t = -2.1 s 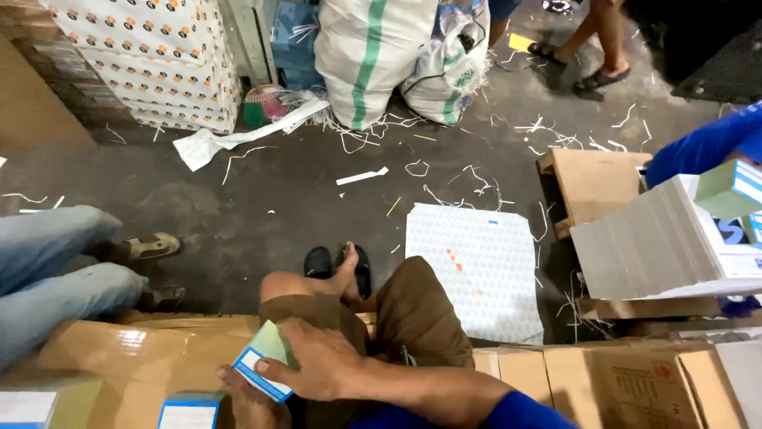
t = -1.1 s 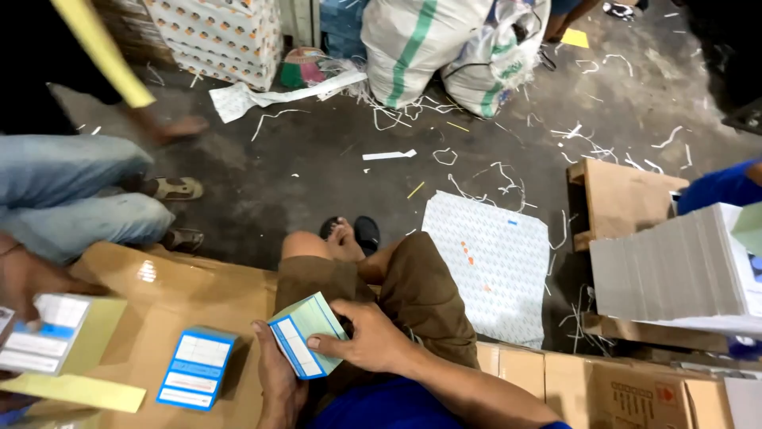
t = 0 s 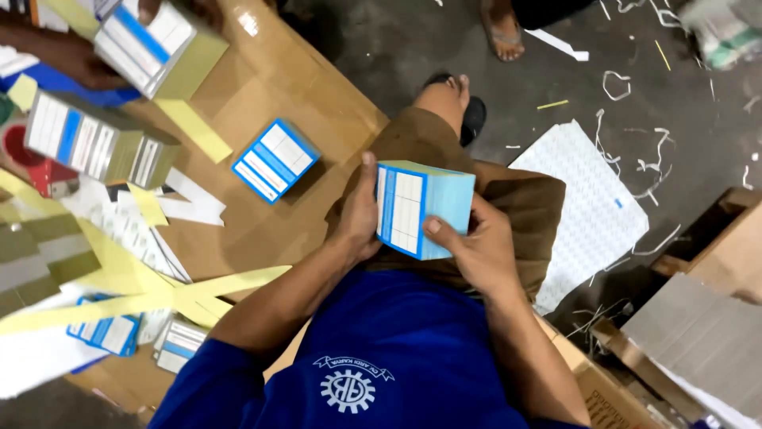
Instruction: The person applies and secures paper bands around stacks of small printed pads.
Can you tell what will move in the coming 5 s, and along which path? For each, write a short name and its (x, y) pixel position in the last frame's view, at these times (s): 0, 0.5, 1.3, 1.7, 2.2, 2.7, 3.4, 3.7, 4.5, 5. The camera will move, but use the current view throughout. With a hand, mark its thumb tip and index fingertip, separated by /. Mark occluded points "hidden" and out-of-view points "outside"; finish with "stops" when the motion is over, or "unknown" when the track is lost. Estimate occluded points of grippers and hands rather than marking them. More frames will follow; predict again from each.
stack of blue-bordered printed labels: (423, 210) (430, 215) (423, 224) (424, 225) (418, 226) (415, 227) (407, 223) (406, 221) (429, 207) (432, 211)
left hand: (366, 157)/(411, 173) (376, 151)/(429, 176) (393, 159)/(436, 187) (391, 159)/(435, 184) (391, 159)/(437, 185) (391, 158)/(440, 179) (390, 170)/(420, 167) (389, 181)/(410, 170) (376, 150)/(408, 185) (376, 151)/(422, 175)
right hand: (425, 223)/(429, 201) (452, 228)/(449, 210) (476, 243)/(467, 225) (480, 240)/(468, 222) (485, 239)/(471, 222) (486, 236)/(468, 220) (487, 238)/(467, 224) (488, 237)/(466, 223) (498, 216)/(466, 191) (448, 222)/(459, 184)

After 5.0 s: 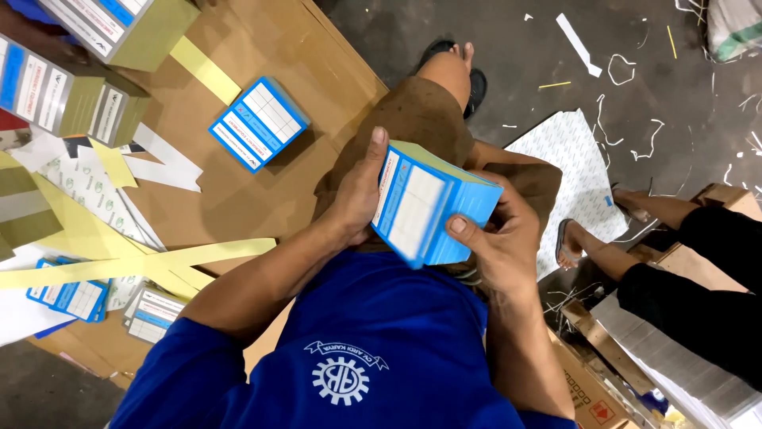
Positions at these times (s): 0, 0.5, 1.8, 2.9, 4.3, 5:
stack of blue-bordered printed labels: (431, 204) (430, 212) (415, 219) (385, 193) (246, 225) (253, 215)
left hand: (375, 132)/(422, 161) (383, 134)/(443, 174) (389, 145)/(425, 183) (305, 181)/(302, 165) (230, 235)/(224, 213) (237, 222)/(209, 212)
right hand: (450, 220)/(463, 177) (477, 222)/(474, 188) (494, 229)/(475, 202) (410, 208)/(410, 186) (275, 221)/(271, 198) (313, 211)/(315, 181)

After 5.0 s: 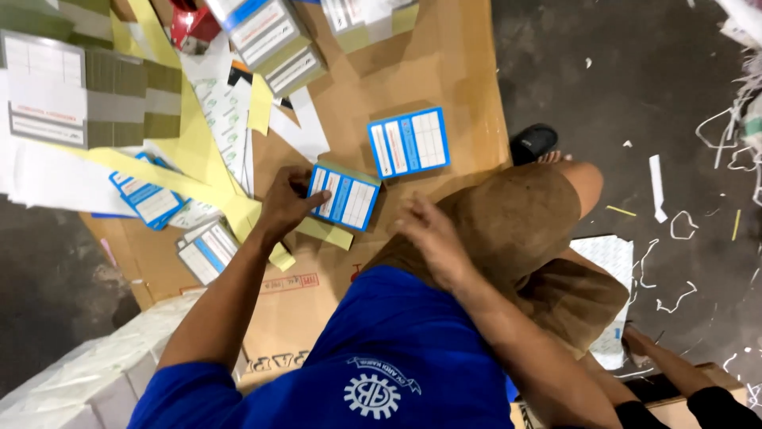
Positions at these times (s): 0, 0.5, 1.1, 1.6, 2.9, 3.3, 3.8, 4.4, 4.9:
stack of blue-bordered printed labels: (408, 143) (408, 143) (378, 123) (368, 136) (516, 257) (513, 263) (523, 268) (530, 274) (558, 293)
left hand: (326, 195)/(303, 173) (325, 141)/(308, 119) (359, 120)/(358, 115) (338, 130)/(331, 140) (508, 249)/(508, 230) (507, 258)/(505, 240) (516, 262)/(513, 246) (534, 273)/(532, 257) (573, 292)/(567, 270)
right hand: (404, 223)/(412, 196) (434, 149)/(466, 117) (398, 136)/(412, 120) (387, 149)/(420, 126) (561, 246)/(524, 240) (562, 255)/(527, 246) (580, 266)/(536, 247) (587, 275)/(541, 248) (627, 300)/(561, 250)

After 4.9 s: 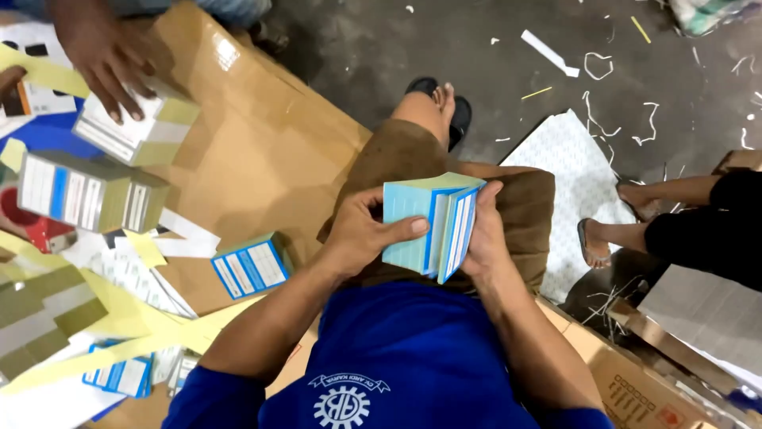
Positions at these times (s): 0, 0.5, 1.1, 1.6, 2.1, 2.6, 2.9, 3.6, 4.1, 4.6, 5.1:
stack of blue-bordered printed labels: (432, 225) (428, 230) (439, 237) (441, 238) (443, 238) (453, 240) (458, 240) (458, 231) (429, 209) (405, 223) (412, 230)
left hand: (422, 223)/(421, 203) (416, 225)/(417, 214) (415, 233)/(420, 221) (415, 234)/(419, 224) (411, 233)/(416, 224) (407, 232)/(417, 226) (405, 232)/(420, 226) (399, 215)/(420, 218) (401, 191)/(395, 177) (358, 177)/(402, 189) (362, 182)/(405, 191)
right hand: (498, 185)/(432, 182) (498, 190)/(429, 188) (503, 196)/(441, 194) (500, 198)/(437, 201) (499, 199)/(442, 203) (496, 198)/(446, 204) (495, 212)/(455, 218) (487, 192)/(448, 202) (447, 184)/(450, 181) (435, 230)/(426, 205) (427, 239)/(428, 208)

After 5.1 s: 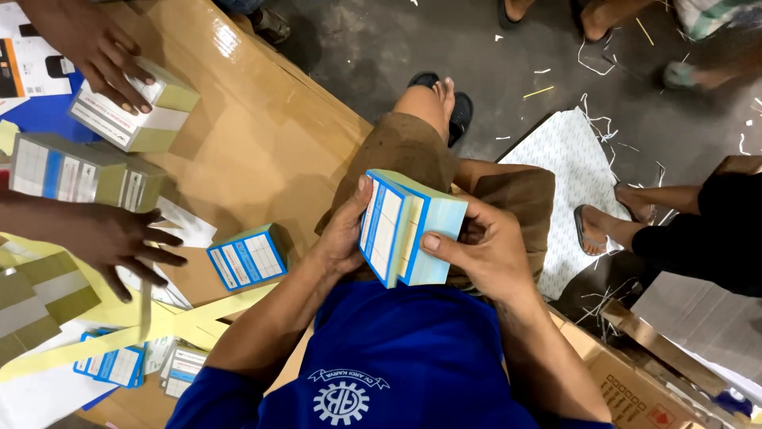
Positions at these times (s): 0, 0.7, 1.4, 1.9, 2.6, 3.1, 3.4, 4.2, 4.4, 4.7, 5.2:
stack of blue-bordered printed labels: (411, 229) (418, 235) (414, 234) (405, 228) (377, 220) (403, 198) (393, 213) (306, 246) (307, 237) (265, 244) (234, 263)
left hand: (362, 179)/(404, 189) (372, 181)/(417, 194) (381, 203)/(410, 202) (382, 192)/(422, 191) (399, 195)/(438, 202) (377, 209)/(359, 158) (377, 246)/(351, 179) (217, 264)/(249, 239) (184, 273)/(188, 262) (157, 272)/(191, 252) (220, 276)/(212, 257)
right hand: (426, 239)/(428, 207) (453, 236)/(448, 208) (463, 239)/(456, 217) (471, 234)/(456, 216) (460, 235)/(429, 204) (419, 237)/(434, 188) (411, 228)/(426, 178) (341, 236)/(334, 228) (340, 228)/(333, 221) (294, 235)/(292, 223) (253, 262)/(253, 253)

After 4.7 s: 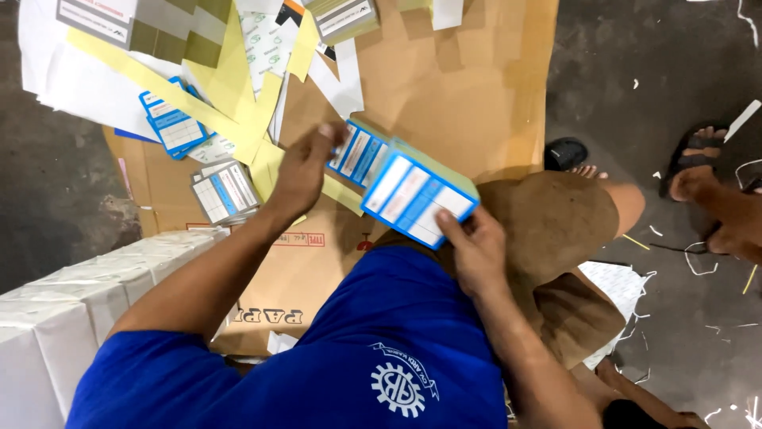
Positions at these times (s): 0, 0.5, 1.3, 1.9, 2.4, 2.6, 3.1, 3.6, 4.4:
stack of blue-bordered printed labels: (419, 197) (375, 180) (379, 176) (377, 174) (380, 173) (379, 174) (357, 170) stops
long yellow paper strip: (208, 116) (208, 116) (208, 116) (208, 116) (208, 116) (208, 116) (208, 116) (219, 122) (218, 147)
left hand: (324, 128)/(345, 132) (348, 175)/(349, 150) (357, 166)/(356, 138) (356, 165)/(356, 139) (356, 147)/(361, 146) (356, 145)/(360, 146) (305, 161)/(309, 148) (229, 116)/(198, 129) (157, 120)/(159, 128)
right hand: (444, 213)/(445, 198) (387, 195)/(388, 184) (393, 187)/(411, 183) (385, 195)/(400, 176) (388, 204)/(396, 165) (389, 205)/(396, 164) (407, 212)/(419, 186) (434, 201)/(441, 177) (443, 188)/(443, 173)

